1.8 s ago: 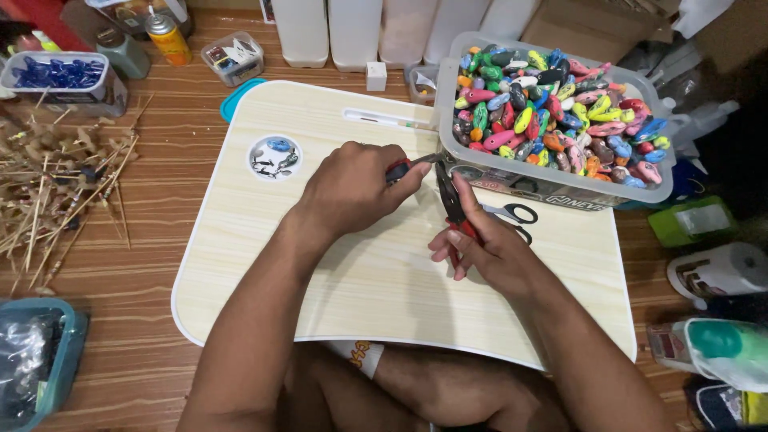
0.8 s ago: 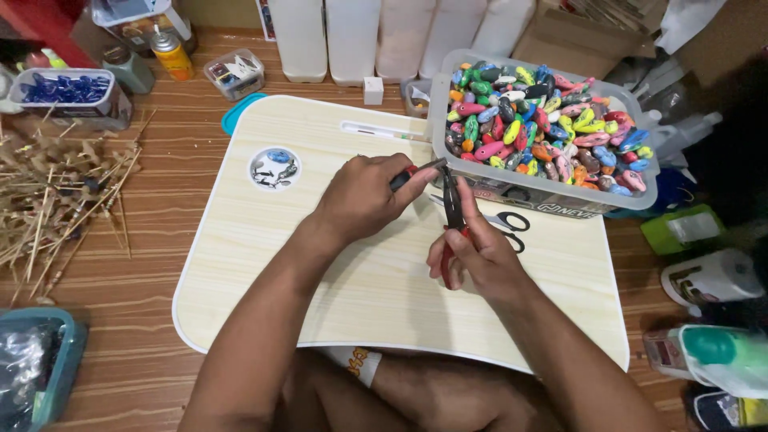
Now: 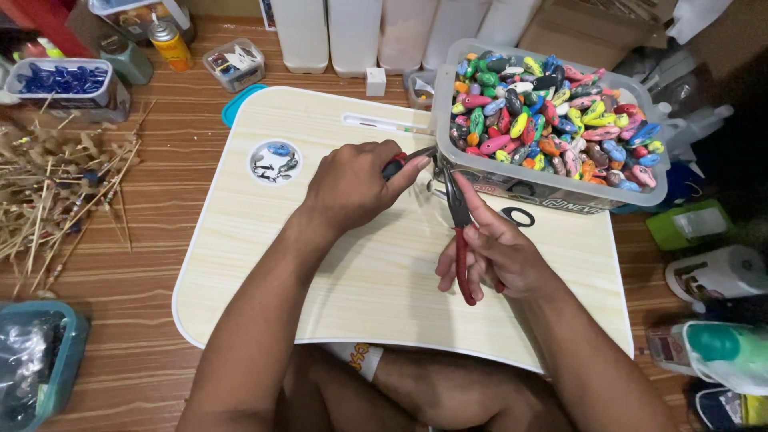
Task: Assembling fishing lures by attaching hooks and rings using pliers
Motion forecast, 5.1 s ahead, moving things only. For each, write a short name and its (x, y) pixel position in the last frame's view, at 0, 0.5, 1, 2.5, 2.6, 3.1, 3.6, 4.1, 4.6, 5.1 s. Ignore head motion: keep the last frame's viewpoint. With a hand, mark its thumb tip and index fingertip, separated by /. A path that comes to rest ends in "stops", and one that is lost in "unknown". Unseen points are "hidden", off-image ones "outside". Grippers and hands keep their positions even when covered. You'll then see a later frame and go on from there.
red-handled long-nose pliers: (461, 221) (461, 219) (464, 221) (530, 190) (529, 189) (529, 190) (520, 194) (517, 206) (513, 215) (512, 215)
small red-and-black pliers: (396, 164) (400, 167) (402, 172) (435, 227) (436, 228) (432, 224) (435, 230) stops
small fishing hook with ring: (434, 166) (437, 166) (436, 169) (495, 200) (495, 200) (494, 200) (479, 209) (452, 179) (458, 186) (460, 184)
left hand: (419, 163)/(396, 167) (426, 169)/(400, 172) (426, 173)/(397, 179) (441, 242)/(429, 220) (441, 243)/(431, 219) (463, 228)/(458, 207) (475, 220)/(474, 210) (456, 192)/(467, 164) (464, 197)/(478, 173) (465, 195)/(483, 175)
right hand: (470, 231)/(461, 176) (468, 228)/(458, 174) (457, 243)/(449, 174) (507, 189)/(503, 200) (509, 189)/(503, 199) (508, 191)/(502, 201) (494, 200)/(489, 204) (516, 225)/(502, 191) (511, 228)/(495, 197) (507, 227)/(493, 199)

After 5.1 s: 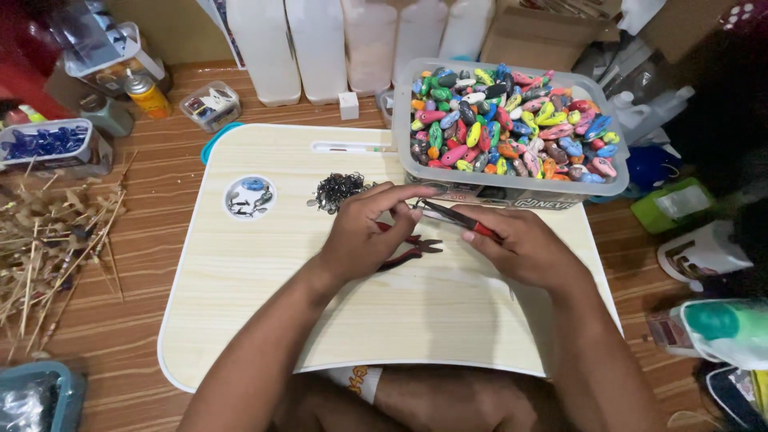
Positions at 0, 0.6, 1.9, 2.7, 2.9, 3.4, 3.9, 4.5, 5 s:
red-handled long-nose pliers: (475, 226) (466, 233) (482, 223) (551, 184) (557, 178) (554, 181) (553, 188) (546, 192) (542, 193)
left hand: (419, 215)/(433, 194) (411, 217)/(428, 201) (415, 207)/(418, 199) (379, 188)/(382, 153) (432, 220)/(438, 163) (425, 198)/(432, 174) (425, 204)/(433, 187) (428, 212)/(426, 195) (426, 213)/(419, 188)
right hand: (472, 239)/(455, 213) (458, 242)/(445, 232) (450, 220)/(456, 202) (531, 178)/(545, 171) (533, 183)/(554, 175) (524, 193)/(554, 195) (527, 205)/(557, 203) (520, 208)/(546, 203) (518, 210)/(543, 204)

